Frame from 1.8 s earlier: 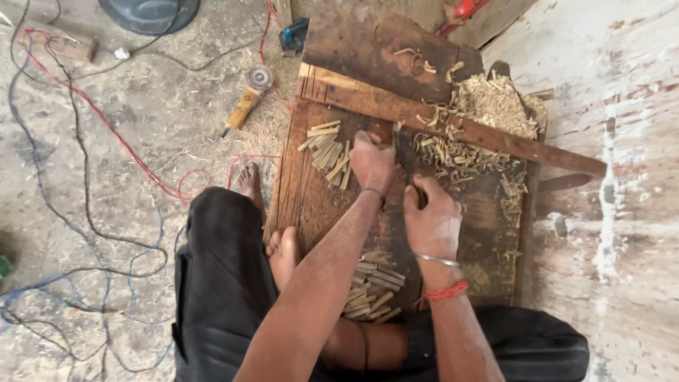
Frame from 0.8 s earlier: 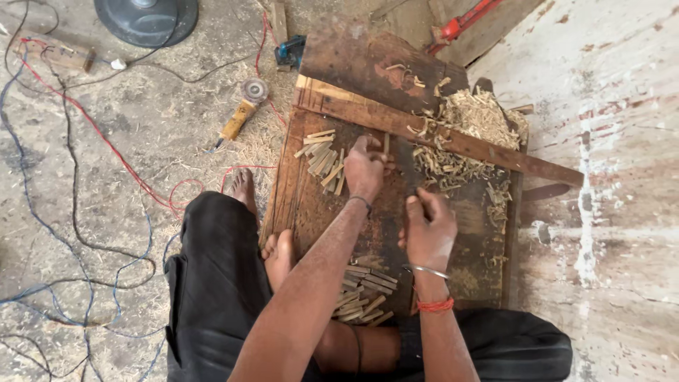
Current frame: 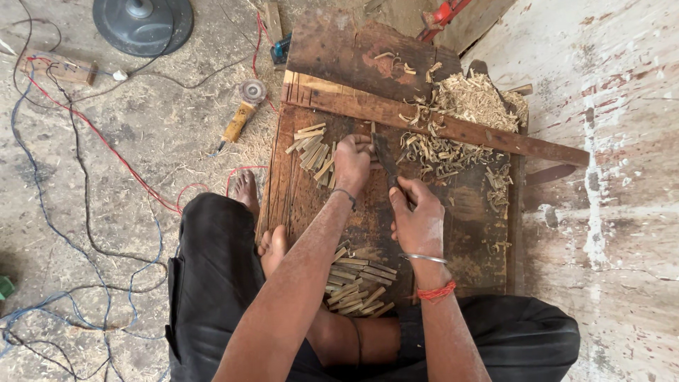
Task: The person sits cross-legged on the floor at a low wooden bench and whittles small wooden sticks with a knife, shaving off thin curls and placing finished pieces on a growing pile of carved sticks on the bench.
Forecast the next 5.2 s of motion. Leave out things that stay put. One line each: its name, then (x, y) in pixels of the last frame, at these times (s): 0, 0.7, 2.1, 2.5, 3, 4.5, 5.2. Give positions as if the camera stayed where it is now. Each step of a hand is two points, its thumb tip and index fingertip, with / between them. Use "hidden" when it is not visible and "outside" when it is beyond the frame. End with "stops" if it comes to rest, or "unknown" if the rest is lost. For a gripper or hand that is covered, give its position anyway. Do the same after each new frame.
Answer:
right hand: (392, 191)/(396, 183) (396, 205)/(402, 196) (400, 196)/(404, 188) (396, 192)/(400, 185) (393, 187)/(397, 179) (399, 182)/(403, 174) (395, 187)/(402, 178)

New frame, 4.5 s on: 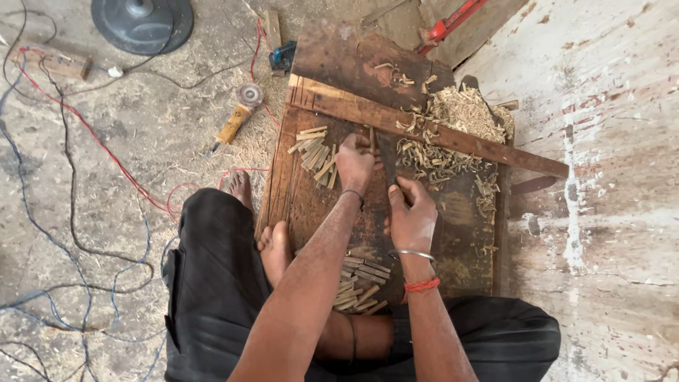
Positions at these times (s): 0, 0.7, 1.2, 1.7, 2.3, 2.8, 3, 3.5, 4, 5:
dark wide-bladed knife: (390, 176) (389, 180) (389, 184) (389, 177) (382, 157) (403, 186) (400, 203) (395, 196) stops
small wooden stick: (372, 140) (368, 141) (371, 140) (372, 140) (371, 139) (373, 138) (344, 130) hidden hidden hidden
left hand: (369, 152)/(370, 142) (364, 152)/(354, 143) (366, 152)/(355, 143) (361, 151)/(354, 141) (365, 155)/(358, 140) (372, 145)/(371, 134) (339, 144)/(340, 130) (285, 124)/(292, 111) (344, 225)/(330, 220) (347, 169)/(350, 164)
right hand: (394, 188)/(397, 181) (390, 193)/(396, 185) (390, 195)/(395, 189) (388, 191)/(393, 186) (374, 173)/(381, 168) (402, 199)/(406, 193) (400, 221)/(405, 209) (394, 215)/(399, 202) stops

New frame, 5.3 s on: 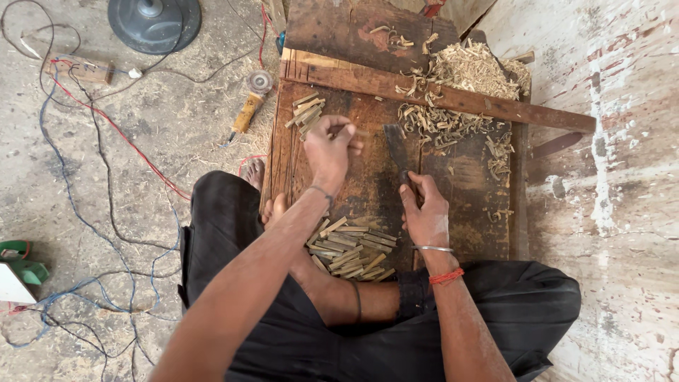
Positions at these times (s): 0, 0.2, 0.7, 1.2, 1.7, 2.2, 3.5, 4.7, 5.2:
dark wide-bladed knife: (403, 169) (403, 168) (396, 148) (396, 144) (398, 154) (398, 157) (398, 158) (401, 146) (400, 145)
small wooden stick: (356, 133) (366, 110) (371, 112) (376, 112) (382, 117) stops
left hand: (350, 129)/(350, 125) (358, 117)/(357, 114) (368, 120)/(362, 120) (375, 128)/(369, 123) (380, 132)/(372, 126) (378, 135)/(373, 128) (375, 136)/(371, 130) (384, 132)/(374, 128) (384, 131)/(375, 128)
right hand: (402, 187)/(407, 175) (403, 188)/(407, 175) (398, 169)/(402, 158) (399, 160)/(401, 153) (400, 168)/(403, 161) (401, 167)/(404, 158) (400, 173)/(406, 165) (405, 165)/(408, 163) (402, 155)/(409, 148)

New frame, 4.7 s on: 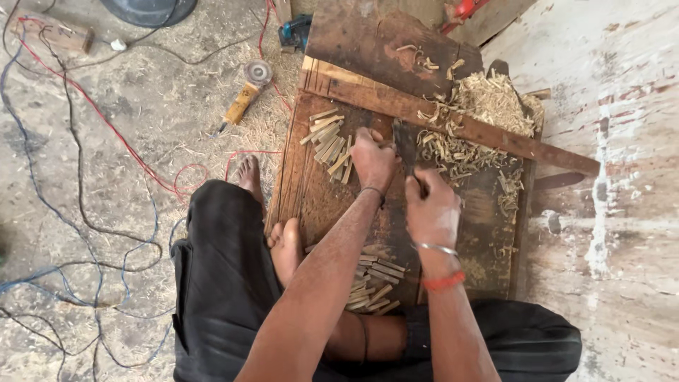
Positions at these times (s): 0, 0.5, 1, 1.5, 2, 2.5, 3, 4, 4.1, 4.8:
dark wide-bladed knife: (410, 166) (409, 165) (409, 160) (414, 198) (409, 195) (408, 194) (412, 191) (408, 169) (407, 169) (406, 157)
small wooden stick: (395, 133) (394, 132) (395, 129) (381, 121) (369, 122) (373, 127) (381, 124) (389, 129) stops
left hand: (389, 146)/(380, 141) (389, 145)/(381, 140) (391, 139)/(381, 135) (377, 132)/(377, 121) (358, 133)/(360, 126) (369, 132)/(369, 129) (375, 132)/(376, 131) (383, 138)/(381, 139) (385, 138)/(382, 139) (388, 137)/(389, 136)
right hand: (412, 186)/(414, 183) (410, 175)/(417, 169) (417, 165)/(418, 158) (415, 215)/(418, 203) (408, 210)/(411, 200) (408, 210)/(412, 201) (415, 208)/(418, 196) (407, 181)/(409, 174) (406, 180)/(408, 173) (407, 163)/(411, 158)

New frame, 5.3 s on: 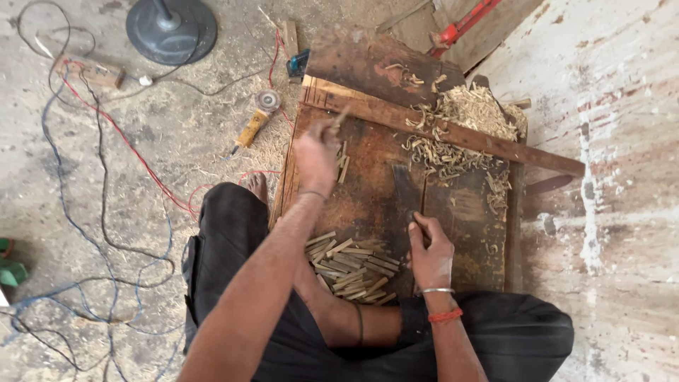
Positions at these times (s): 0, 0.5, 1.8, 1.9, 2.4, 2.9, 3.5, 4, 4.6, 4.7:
dark wide-bladed knife: (411, 208) (405, 204) (404, 206) (405, 207) (404, 181) (401, 177) (403, 184) (404, 193) (400, 188) (401, 189)
small wooden stick: hidden hidden (369, 136) (377, 135) (379, 139) (384, 141) (386, 142) stops
left hand: (331, 131)/(334, 127) (319, 142)/(321, 136) (376, 138)/(373, 132) (374, 142)/(373, 139) (376, 148)/(375, 149) (379, 155)/(377, 146) (378, 158)/(373, 148) (375, 161)/(371, 149) (375, 162)/(365, 151) (376, 162)/(365, 151)
right hand: (411, 226)/(412, 215) (408, 219)/(409, 208) (408, 223)/(408, 214) (408, 225)/(408, 215) (406, 197)/(408, 191) (407, 186)/(407, 183) (401, 200)/(406, 190) (407, 213)/(413, 202) (400, 207)/(406, 199) (400, 206)/(406, 198)

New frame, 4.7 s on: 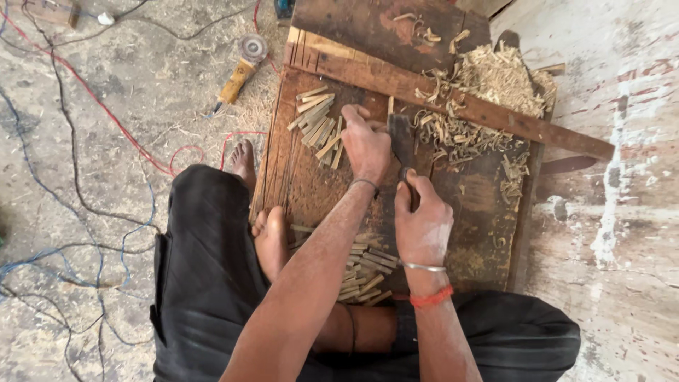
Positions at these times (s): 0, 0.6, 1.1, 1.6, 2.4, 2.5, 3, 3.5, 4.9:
dark wide-bladed knife: (405, 163) (408, 153) (409, 143) (410, 160) (411, 158) (407, 165) (408, 147) (406, 144) (405, 163)
right hand: (403, 184)/(410, 174) (404, 168)/(410, 159) (404, 158)/(412, 149) (409, 179)/(414, 165) (409, 177)/(415, 164) (408, 175)/(412, 162) (407, 166)/(411, 156) (404, 166)/(409, 156) (402, 183)/(408, 170)

